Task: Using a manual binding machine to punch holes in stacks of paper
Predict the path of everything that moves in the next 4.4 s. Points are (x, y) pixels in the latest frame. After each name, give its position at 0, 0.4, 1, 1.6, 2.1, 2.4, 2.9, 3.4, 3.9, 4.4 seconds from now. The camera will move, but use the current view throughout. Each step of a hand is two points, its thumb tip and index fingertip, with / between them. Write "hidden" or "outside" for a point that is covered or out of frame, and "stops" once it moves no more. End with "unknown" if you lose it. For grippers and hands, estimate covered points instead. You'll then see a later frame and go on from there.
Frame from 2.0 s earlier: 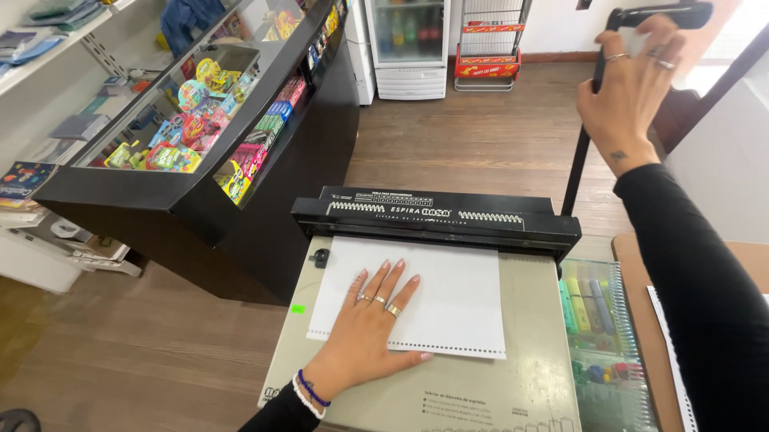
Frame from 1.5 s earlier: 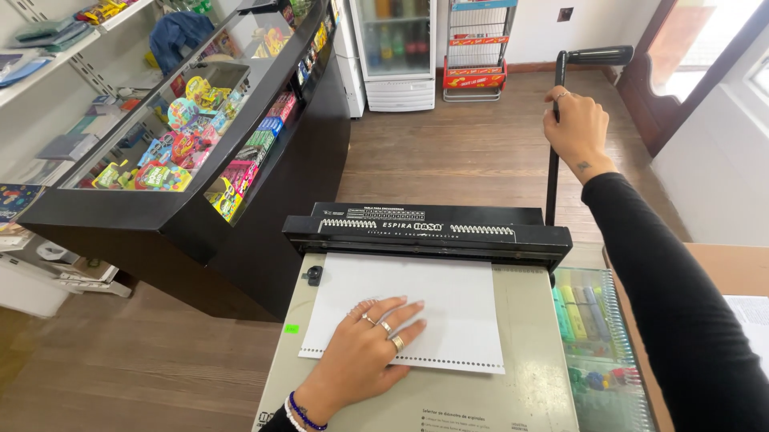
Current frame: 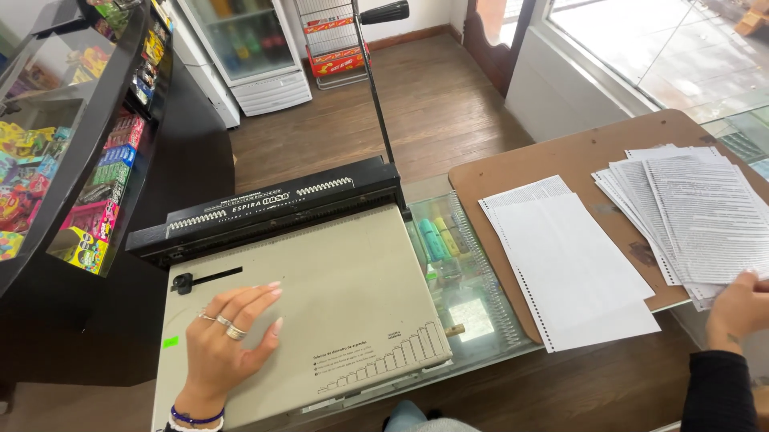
black binding machine lever: (374, 94) (374, 94) (374, 94) (374, 94) (374, 94) (374, 94) (374, 94) (374, 94) (374, 94) (389, 99)
thin stack of punched white paper: (574, 269) (574, 269) (578, 256) (492, 336) (368, 304) (293, 287) (296, 272) (300, 268) (304, 279) (303, 286)
left hand: (276, 315)/(278, 295) (248, 308)/(251, 291) (256, 305)/(258, 289) (440, 337)/(473, 332) (323, 348)/(360, 310) (276, 337)/(296, 287) (286, 315)/(294, 269) (341, 309)/(289, 251) (344, 327)/(288, 249) (358, 331)/(278, 250)
right hand: (759, 266)/(747, 281) (617, 344)/(635, 265) (609, 325)/(601, 316) (507, 403)/(488, 394) (421, 388)/(421, 365) (409, 384)/(404, 362) (410, 370)/(402, 354) (438, 383)/(410, 336) (377, 97)/(385, 44) (363, 48)/(386, 4)

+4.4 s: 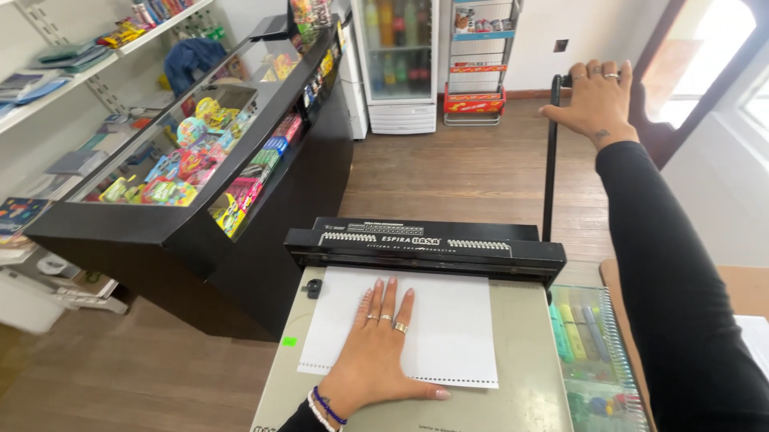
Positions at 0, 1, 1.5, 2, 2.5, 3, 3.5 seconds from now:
black binding machine lever: (550, 166) (669, 313) (643, 385) outside (629, 228) (565, 152) (549, 168)
right hand: (539, 109)/(577, 71) (669, 299)/outside unknown

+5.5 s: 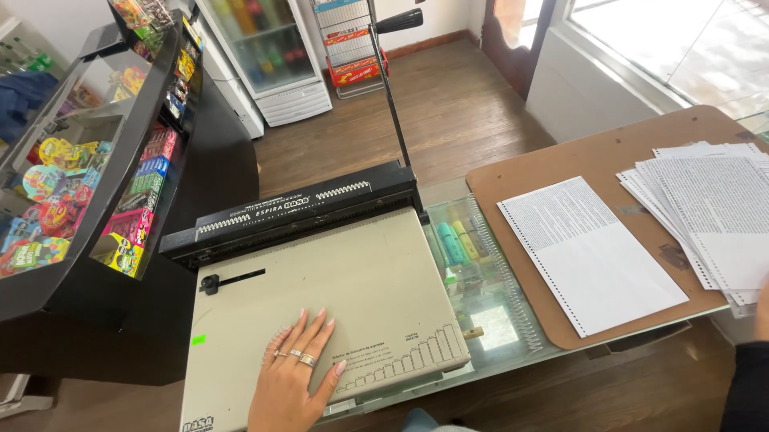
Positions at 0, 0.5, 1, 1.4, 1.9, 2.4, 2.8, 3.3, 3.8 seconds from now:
thin stack of punched white paper: (586, 252) (586, 252) (590, 250) (528, 250) (431, 300) (348, 291) (309, 280) stops
left hand: (340, 365)/(331, 322) (339, 363)/(333, 321) (341, 360)/(335, 321) (421, 349)/(428, 296) (397, 289)/(394, 315) (320, 336)/(344, 302) (290, 330)/(310, 289) (302, 322)/(302, 284) (338, 315)/(306, 260)

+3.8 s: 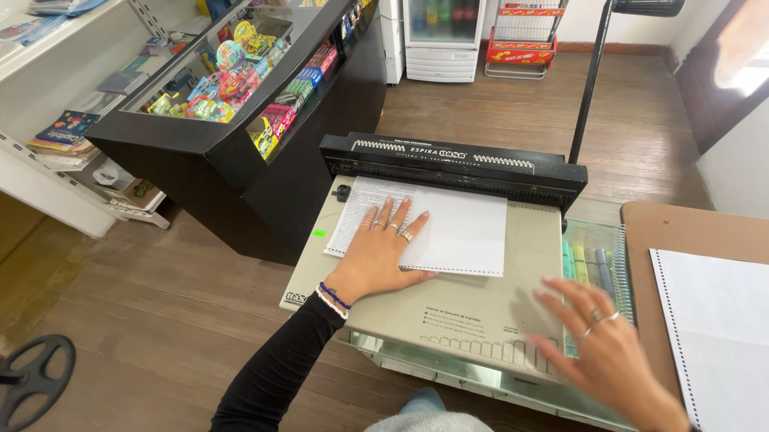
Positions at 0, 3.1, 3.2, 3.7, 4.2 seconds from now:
black binding machine lever: (590, 82) hidden (680, 268) (656, 74) (604, 91)
thin stack of punched white paper: (421, 226) (436, 224) (436, 223) (439, 221) (446, 220)
left hand: (435, 275)/(426, 213) (435, 276)/(454, 232) stops

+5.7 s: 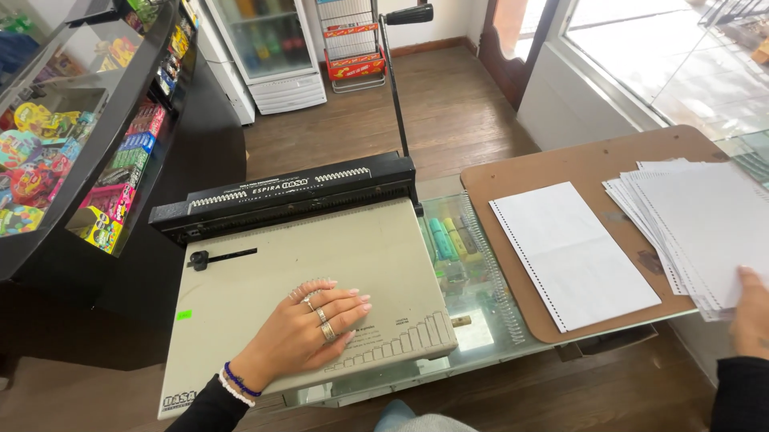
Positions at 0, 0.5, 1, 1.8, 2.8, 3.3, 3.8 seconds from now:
thin stack of punched white paper: (711, 233) (694, 233) (694, 233) (694, 233) hidden hidden hidden
thin stack of punched white paper: (571, 253) (571, 253) (583, 262) (442, 309) (296, 268) stops
left hand: (351, 330)/(368, 309) (346, 325)/(360, 306) (348, 322)/(363, 303) (426, 328)/(447, 321) (292, 297)/(307, 258) (322, 299)/(310, 250) (361, 312)/(327, 243)
right hand: (745, 261)/(742, 273) (596, 320)/(613, 269) (596, 347)/(580, 320) (461, 414)/(463, 412) (392, 369)/(386, 348) (411, 383)/(395, 356) (430, 145)/(435, 96)

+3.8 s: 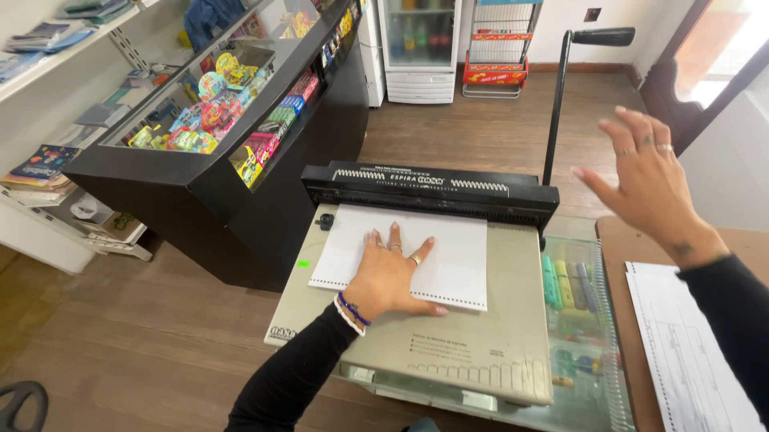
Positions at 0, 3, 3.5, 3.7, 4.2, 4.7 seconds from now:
black binding machine lever: (556, 110) (626, 217) (584, 103) (568, 116) (557, 124) (559, 113)
thin stack of punched white paper: (402, 256) (399, 253) (402, 254) (405, 256) (403, 253) (430, 269)
left hand: (446, 316)/(431, 238) (444, 320)/(432, 239) (446, 317)/(432, 241) (444, 311)/(432, 240) (419, 301)/(429, 244) (457, 325)/(478, 296)
right hand: (577, 174)/(602, 123) (698, 241)/(679, 232) (587, 58)/(639, 3) (567, 66)/(604, 23) (544, 76)/(582, 39) (513, 324)/(489, 298)

